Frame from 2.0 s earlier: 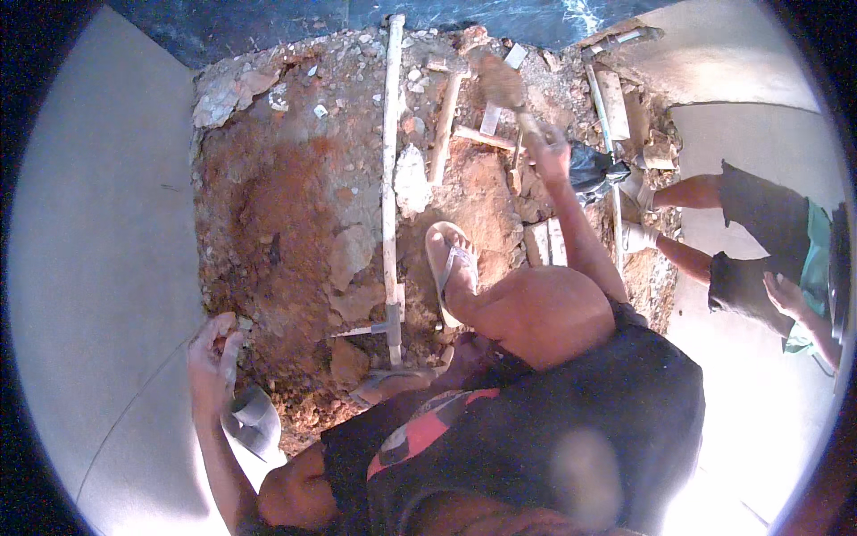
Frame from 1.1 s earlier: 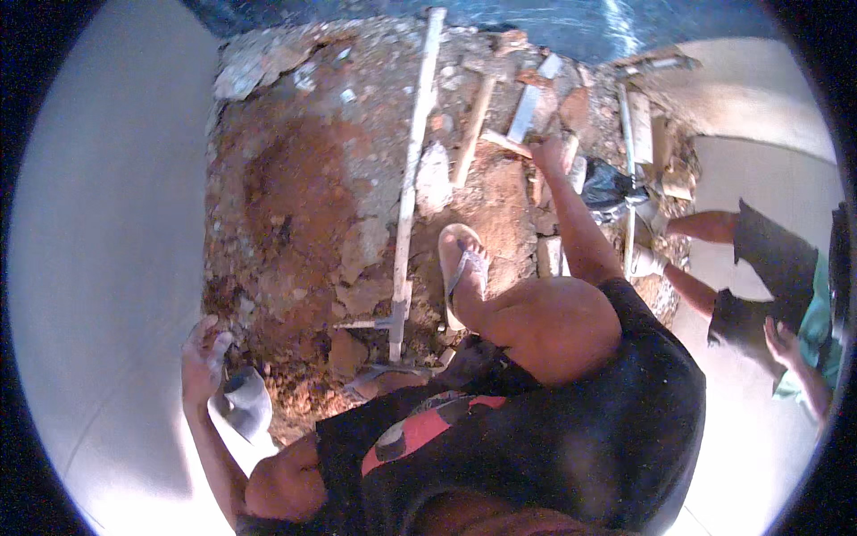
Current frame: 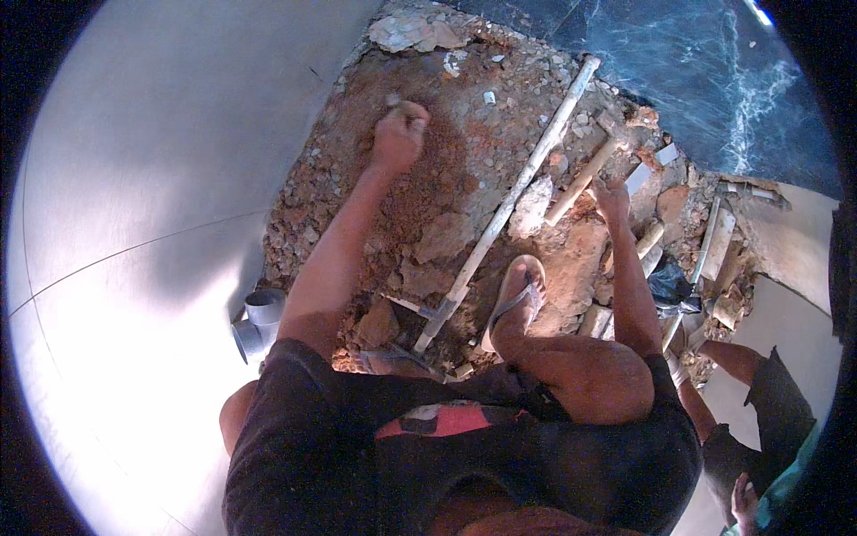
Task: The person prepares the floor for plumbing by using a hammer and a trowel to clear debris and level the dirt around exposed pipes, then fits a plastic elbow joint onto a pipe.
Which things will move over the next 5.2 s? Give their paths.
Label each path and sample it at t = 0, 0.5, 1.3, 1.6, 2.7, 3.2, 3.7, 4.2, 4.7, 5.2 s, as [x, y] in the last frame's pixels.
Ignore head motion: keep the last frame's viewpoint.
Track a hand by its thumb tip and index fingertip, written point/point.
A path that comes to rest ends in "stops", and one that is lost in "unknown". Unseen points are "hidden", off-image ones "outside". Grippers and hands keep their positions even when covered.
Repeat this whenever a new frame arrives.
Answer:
sledge hammer with wooden handle: [588, 172] [597, 177] [595, 134] [494, 63] [412, 105] [468, 118] [586, 215] [568, 247] stops
metal chisel: [394, 110] [382, 114] [386, 111] [380, 115] [388, 137] [396, 152] [393, 154] [391, 156] [389, 158] [383, 153]
left hand: [426, 120]/[423, 118] [395, 112]/[390, 111] [398, 122]/[390, 117] [393, 123]/[388, 120] [395, 135]/[391, 130] [399, 150]/[396, 144] [393, 174]/[394, 163] [395, 170]/[385, 163] [403, 172]/[395, 175] [393, 167]/[385, 163]
right hand: [599, 178]/[610, 179] [593, 169]/[592, 175] [582, 158]/[589, 150] [486, 105]/[508, 88] [443, 145]/[454, 126] [485, 164]/[494, 140] [574, 231]/[583, 224] [614, 231]/[624, 234] [645, 221]/[662, 230] [667, 222]/[664, 230]

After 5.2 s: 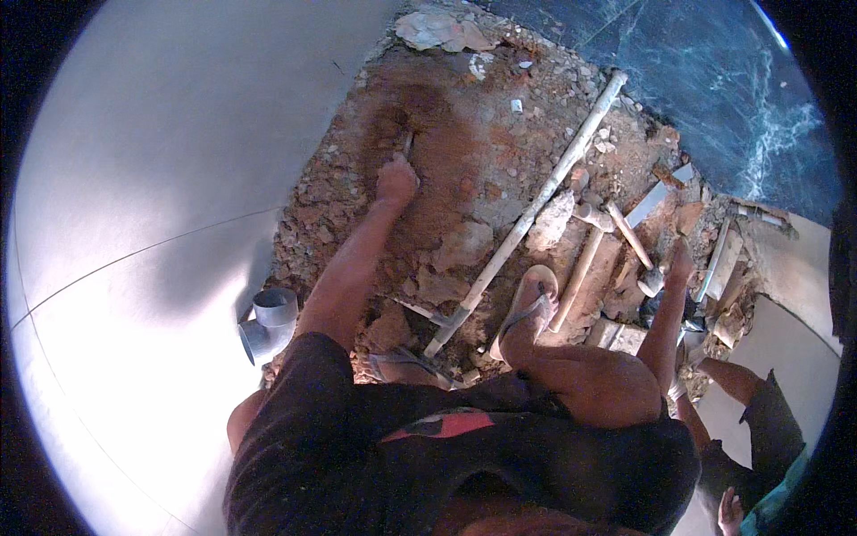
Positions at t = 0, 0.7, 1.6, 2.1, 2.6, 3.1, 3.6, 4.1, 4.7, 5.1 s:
trowel with wooden handle: [686, 228] [513, 96] [445, 112] [426, 130] [447, 143] [396, 172] [427, 153] [444, 160] [423, 154] [374, 160]
metal chisel: [406, 147] [360, 152] [341, 362] stops
left hand: [416, 165]/[408, 159] [344, 177]/[339, 173] [309, 414]/[311, 406] [310, 407]/[315, 395] [320, 328]/[318, 321] [293, 285]/[294, 274] [244, 280]/[243, 269] [182, 311]/[167, 305] [202, 294]/[177, 286] [197, 291]/[177, 286]
right hand: [683, 246]/[679, 253] [565, 138]/[560, 116] [518, 125]/[509, 103] [467, 139]/[476, 125] [504, 125]/[504, 113] [458, 164]/[467, 161] [470, 148]/[489, 157] [515, 170]/[510, 152] [453, 148]/[460, 156] [432, 153]/[444, 153]

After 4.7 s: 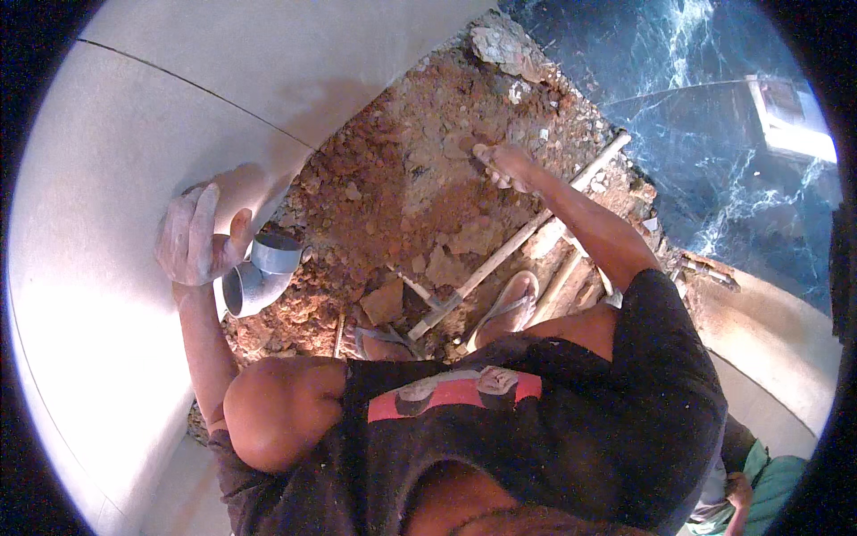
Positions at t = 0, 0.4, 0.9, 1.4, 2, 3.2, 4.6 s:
trowel with wooden handle: [466, 146] [446, 134] [529, 130] [451, 145] [483, 121] [460, 152] [453, 82]
left hand: [235, 203]/[214, 180] [229, 198]/[212, 181] [227, 214]/[210, 194] [234, 207]/[214, 189] [237, 206]/[215, 189] [240, 188]/[225, 170] [266, 193]/[256, 173]
right hand: [481, 151]/[483, 159] [485, 147]/[486, 151] [561, 144]/[551, 132] [488, 154]/[497, 160] [497, 128]/[509, 129] [492, 155]/[489, 166] [476, 62]/[480, 69]

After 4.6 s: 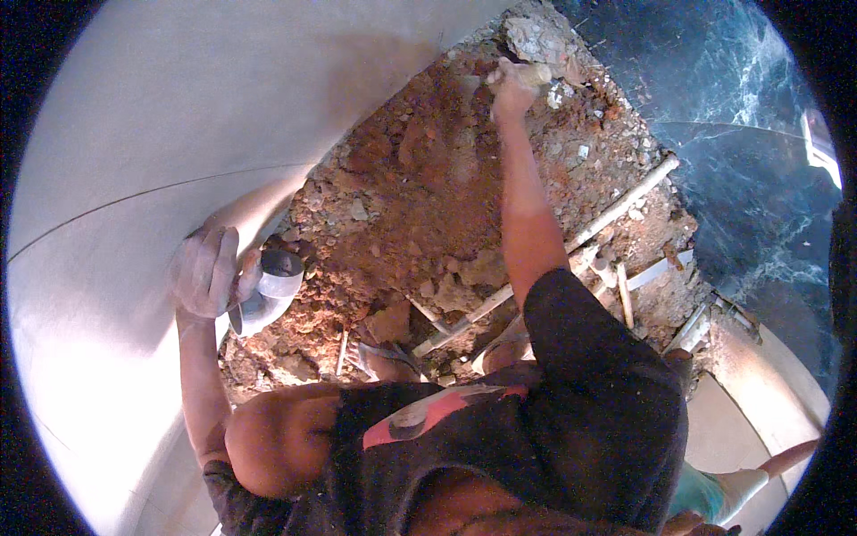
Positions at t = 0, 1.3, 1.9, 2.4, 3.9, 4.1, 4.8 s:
trowel with wooden handle: [479, 80] [493, 64] [502, 69] [504, 113] [491, 141] [482, 150] [398, 228]
grey plastic elbow joint: [269, 292] [269, 292] [269, 292] [269, 292] [269, 292] [269, 292] [239, 330]
left hand: [246, 243]/[232, 226] [252, 247]/[239, 229] [249, 246]/[235, 225] [250, 241]/[235, 225] [264, 265]/[248, 248] [243, 300]/[222, 293] [217, 343]/[223, 352]
right hand: [507, 58]/[511, 66] [517, 44]/[522, 46] [543, 52]/[546, 59] [549, 91]/[545, 96] [510, 174]/[514, 174] [496, 185]/[501, 166] [459, 267]/[450, 229]

